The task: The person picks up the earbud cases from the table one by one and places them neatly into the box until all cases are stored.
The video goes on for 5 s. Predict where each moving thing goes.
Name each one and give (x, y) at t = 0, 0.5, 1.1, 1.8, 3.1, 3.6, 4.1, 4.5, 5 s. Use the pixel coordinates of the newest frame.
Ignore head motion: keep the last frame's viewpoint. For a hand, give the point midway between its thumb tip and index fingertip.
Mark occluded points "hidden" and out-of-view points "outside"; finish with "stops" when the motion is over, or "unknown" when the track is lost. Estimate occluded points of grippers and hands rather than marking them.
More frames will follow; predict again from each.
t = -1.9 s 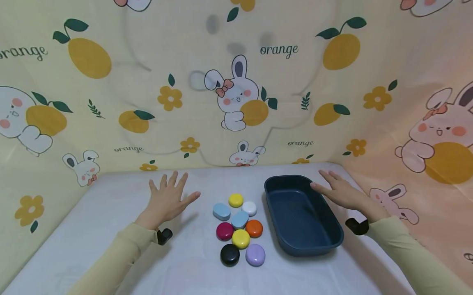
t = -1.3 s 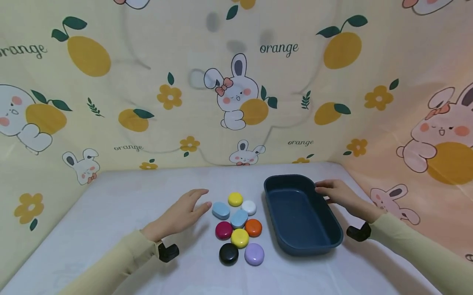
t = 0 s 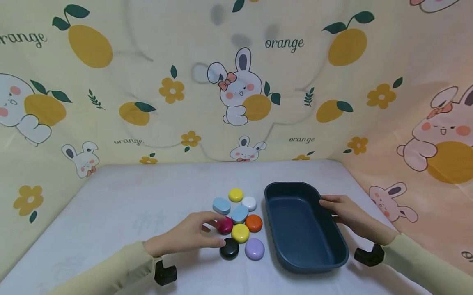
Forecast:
black earbud case: (229, 249) (229, 249) (229, 249) (229, 249) (231, 250) (242, 235) (262, 208) (268, 200) (278, 196)
left hand: (231, 231) (233, 240) (236, 244) (236, 245) (237, 249) (248, 235) (268, 211) (275, 201) (284, 197)

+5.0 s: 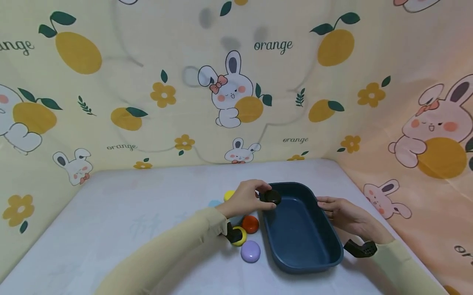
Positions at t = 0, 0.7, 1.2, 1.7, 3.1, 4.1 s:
left hand: (277, 198) (263, 187) (236, 199) (222, 211) (215, 219) (221, 223)
right hand: (318, 201) (318, 202) (319, 204) (322, 207) (326, 209) (326, 209)

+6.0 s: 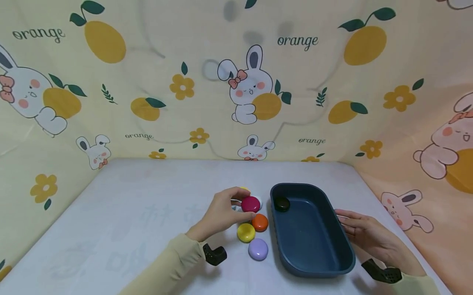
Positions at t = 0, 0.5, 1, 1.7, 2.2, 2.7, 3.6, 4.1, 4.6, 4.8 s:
magenta earbud case: (251, 205) (279, 202) (284, 200) (285, 230) stops
left hand: (257, 204) (285, 200) (290, 199) (285, 196) (267, 192) (256, 210) (258, 240) (261, 244) stops

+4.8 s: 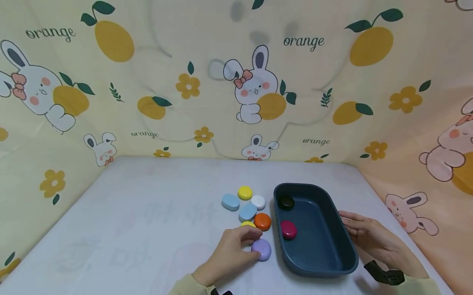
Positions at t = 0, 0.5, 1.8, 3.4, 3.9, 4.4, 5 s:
lavender earbud case: (261, 250) (262, 250) (262, 251) (260, 245) (259, 242) (260, 239) (271, 205)
left hand: (266, 243) (270, 246) (273, 251) (270, 244) (268, 241) (268, 237) (279, 205)

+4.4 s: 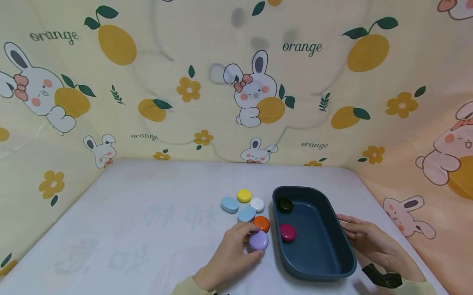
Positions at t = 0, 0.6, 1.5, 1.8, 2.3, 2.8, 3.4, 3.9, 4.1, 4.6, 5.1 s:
lavender earbud case: (259, 241) (270, 207) (286, 203) (286, 220) stops
left hand: (267, 240) (278, 207) (294, 202) (292, 199) (260, 189) (249, 205) (254, 218) (252, 225) (251, 227) (252, 233) (252, 238)

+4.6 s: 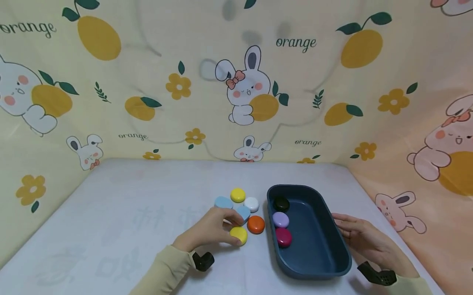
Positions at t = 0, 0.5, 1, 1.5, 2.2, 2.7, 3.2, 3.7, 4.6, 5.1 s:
yellow earbud case: (238, 236) (238, 238) (240, 238) (242, 231) (242, 221) (251, 209) (285, 200) (295, 207) (295, 217) (295, 217)
left hand: (247, 234) (247, 239) (248, 239) (250, 233) (250, 221) (259, 208) (293, 202) (304, 207) (275, 184) (227, 194)

